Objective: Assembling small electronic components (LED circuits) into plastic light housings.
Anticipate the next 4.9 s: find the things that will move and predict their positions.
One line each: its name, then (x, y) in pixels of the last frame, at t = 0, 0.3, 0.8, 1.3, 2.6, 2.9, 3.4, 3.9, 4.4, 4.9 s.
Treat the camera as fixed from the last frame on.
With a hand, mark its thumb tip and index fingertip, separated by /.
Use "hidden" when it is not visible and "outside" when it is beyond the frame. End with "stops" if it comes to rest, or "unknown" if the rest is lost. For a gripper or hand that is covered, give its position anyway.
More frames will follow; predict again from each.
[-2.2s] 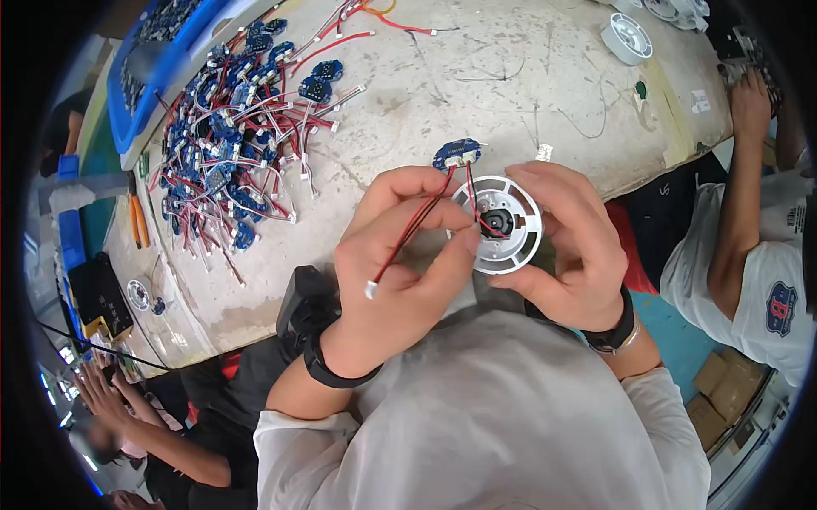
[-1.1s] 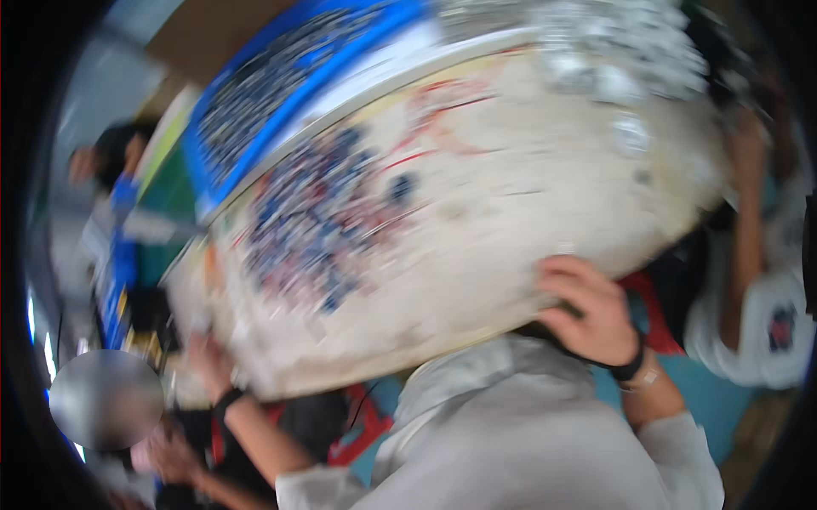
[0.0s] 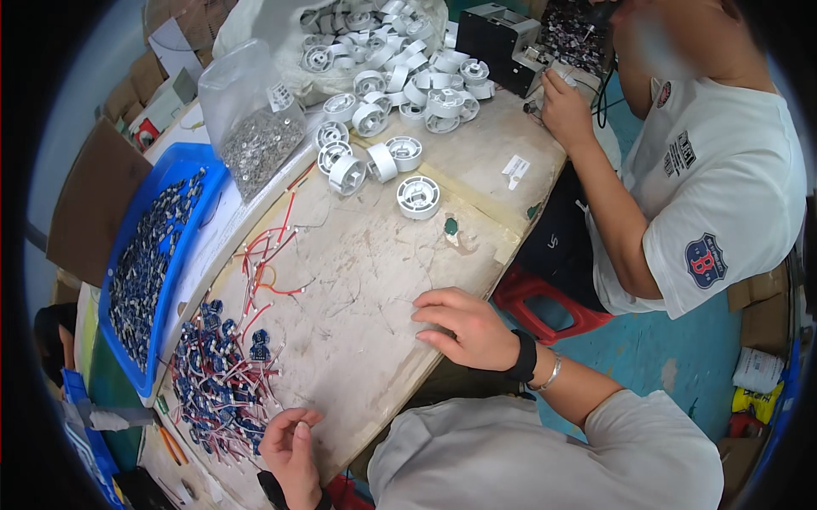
white round plastic housing: hidden hidden (582, 57) (582, 57) (582, 57) (582, 57) (582, 57) (287, 220) (300, 232) (326, 278)

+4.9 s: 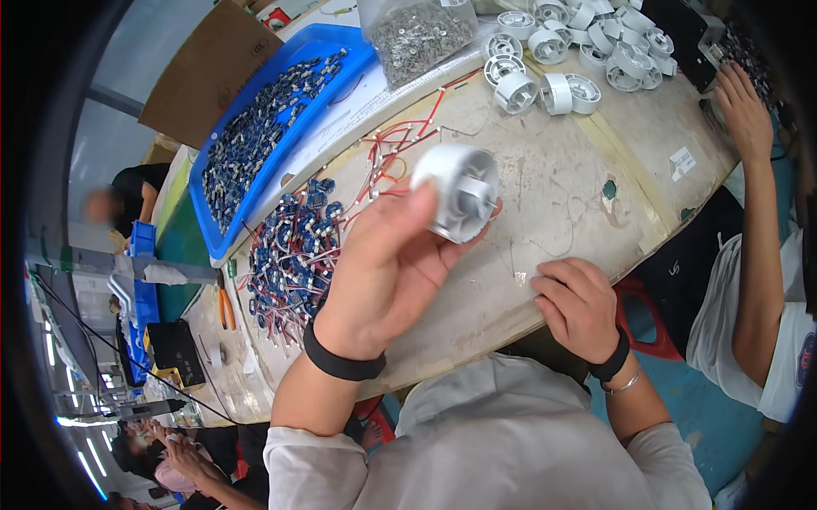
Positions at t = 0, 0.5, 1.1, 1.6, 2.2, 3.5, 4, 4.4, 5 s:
white round plastic housing: (456, 191) (449, 209) (497, 269) (533, 299) (525, 307) (550, 303) (554, 304) stops
left hand: (419, 179)/(455, 158) (364, 195)/(445, 184) (523, 318)/(482, 233) (533, 339)/(507, 265) (483, 304)/(490, 272) (500, 315)/(494, 280) (479, 315)/(479, 290) (482, 320)/(479, 293) (475, 318)/(474, 300)
right hand: (543, 300)/(544, 285) (544, 300)/(545, 284) (548, 295)/(538, 255) (536, 295)/(511, 275) (524, 314)/(515, 276) (528, 302)/(513, 286) (530, 299)/(512, 283) stops

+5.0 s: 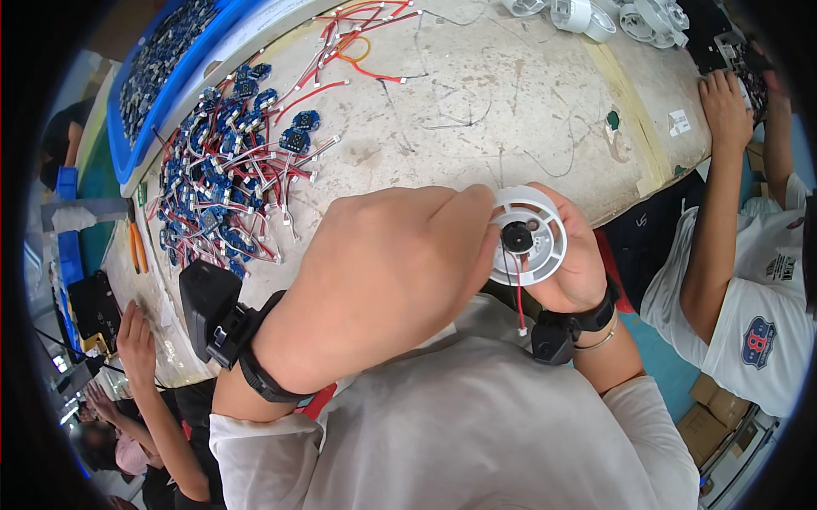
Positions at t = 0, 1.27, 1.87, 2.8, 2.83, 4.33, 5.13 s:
white round plastic housing: (520, 236) (516, 226) (507, 221) (538, 188) (527, 186) (477, 222) (484, 205)
left hand: (464, 242)/(464, 216) (501, 244)/(508, 173) (479, 239)/(480, 167) (409, 304)/(414, 266) (407, 292)/(406, 240) (294, 144)/(285, 128) (217, 237)/(264, 196)
right hand: (538, 220)/(509, 199) (534, 214)/(513, 192) (525, 211)/(511, 184) (557, 187)/(544, 162) (550, 185)/(535, 159) (487, 235)/(474, 223) (470, 237)/(464, 221)

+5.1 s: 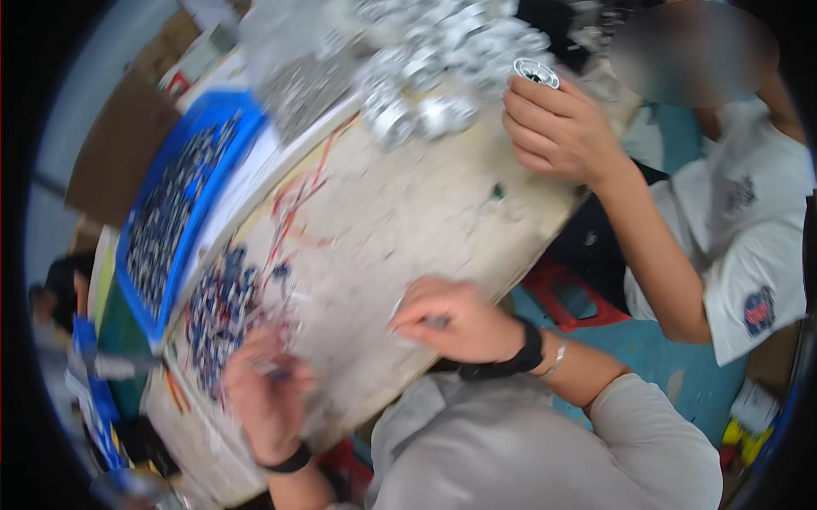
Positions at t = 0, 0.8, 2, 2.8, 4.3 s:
white round plastic housing: (403, 312) (407, 321) (196, 426) (167, 435) hidden
white round plastic housing: (536, 74) (536, 74) (394, 279) (433, 271) (444, 276)
blue circuit board with wires: (278, 372) (392, 352) (184, 452) hidden hidden
left hand: (248, 372)/(269, 346) (393, 354)/(390, 338) (173, 451)/(169, 443) (201, 345)/(192, 336) (224, 381)/(215, 364)
right hand: (406, 335)/(396, 327) (414, 342)/(417, 340) (420, 260)/(413, 253) (433, 274)/(422, 271) (419, 271)/(419, 272)

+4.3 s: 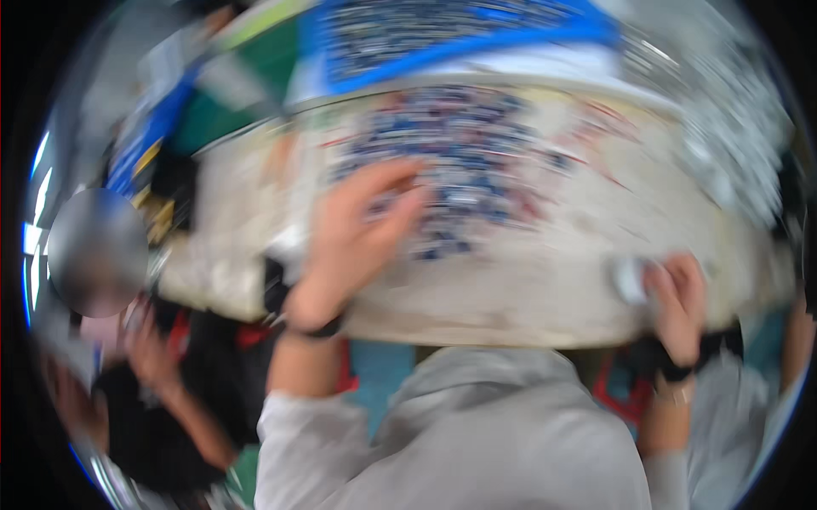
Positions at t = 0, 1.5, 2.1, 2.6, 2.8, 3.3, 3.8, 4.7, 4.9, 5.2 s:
white round plastic housing: (631, 279) (606, 331) (606, 340) (602, 331) (604, 328) (595, 326) (584, 316) (592, 341) (593, 348) (589, 330)
left hand: (401, 207)/(397, 180) (617, 369)/(612, 287) (617, 365)/(617, 298) (617, 380)/(613, 286) (614, 384)/(613, 279) (598, 381)/(602, 275) (614, 356)/(587, 258) (594, 407)/(606, 294) (594, 409)/(607, 294) (599, 389)/(602, 270)
right hand: (657, 268)/(656, 269) (607, 360)/(627, 319) (615, 361)/(625, 337) (614, 338)/(630, 322) (618, 338)/(631, 324) (611, 332)/(620, 328) (624, 351)/(643, 314) (590, 365)/(615, 305) (606, 353)/(630, 301) (603, 353)/(616, 339)

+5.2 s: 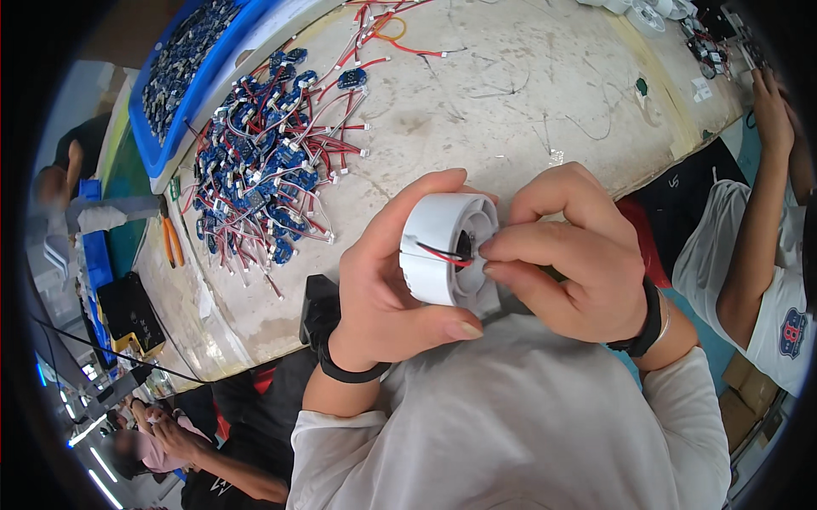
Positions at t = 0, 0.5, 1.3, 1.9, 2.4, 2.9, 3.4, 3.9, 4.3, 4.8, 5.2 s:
white round plastic housing: (449, 251) (458, 240) (452, 223) (422, 223) (504, 255) (528, 206) (513, 200) (504, 196) (507, 211) (496, 232) (361, 280)
blue circuit board with wires: hidden hidden hidden hidden hidden hidden (419, 259) (474, 232) (489, 240) (480, 243) (267, 289)
left hand: (477, 336)/(445, 164) (503, 315)/(451, 166) (464, 249)/(426, 169) (458, 303)/(404, 152) (510, 315)/(479, 205) (303, 157)/(289, 145) (398, 263)/(390, 210) (468, 240)/(465, 207) (475, 249)/(471, 231) (467, 247)/(459, 232) (259, 288)/(250, 275)
right hand: (500, 270)/(499, 248) (508, 264)/(511, 240) (587, 202)/(581, 179) (513, 254)/(512, 237) (523, 258)/(507, 240) (537, 203)/(533, 185) (512, 207)/(496, 190) (504, 224)/(506, 216) (506, 241)/(511, 236) (508, 247)/(504, 239) (494, 258)/(498, 230)

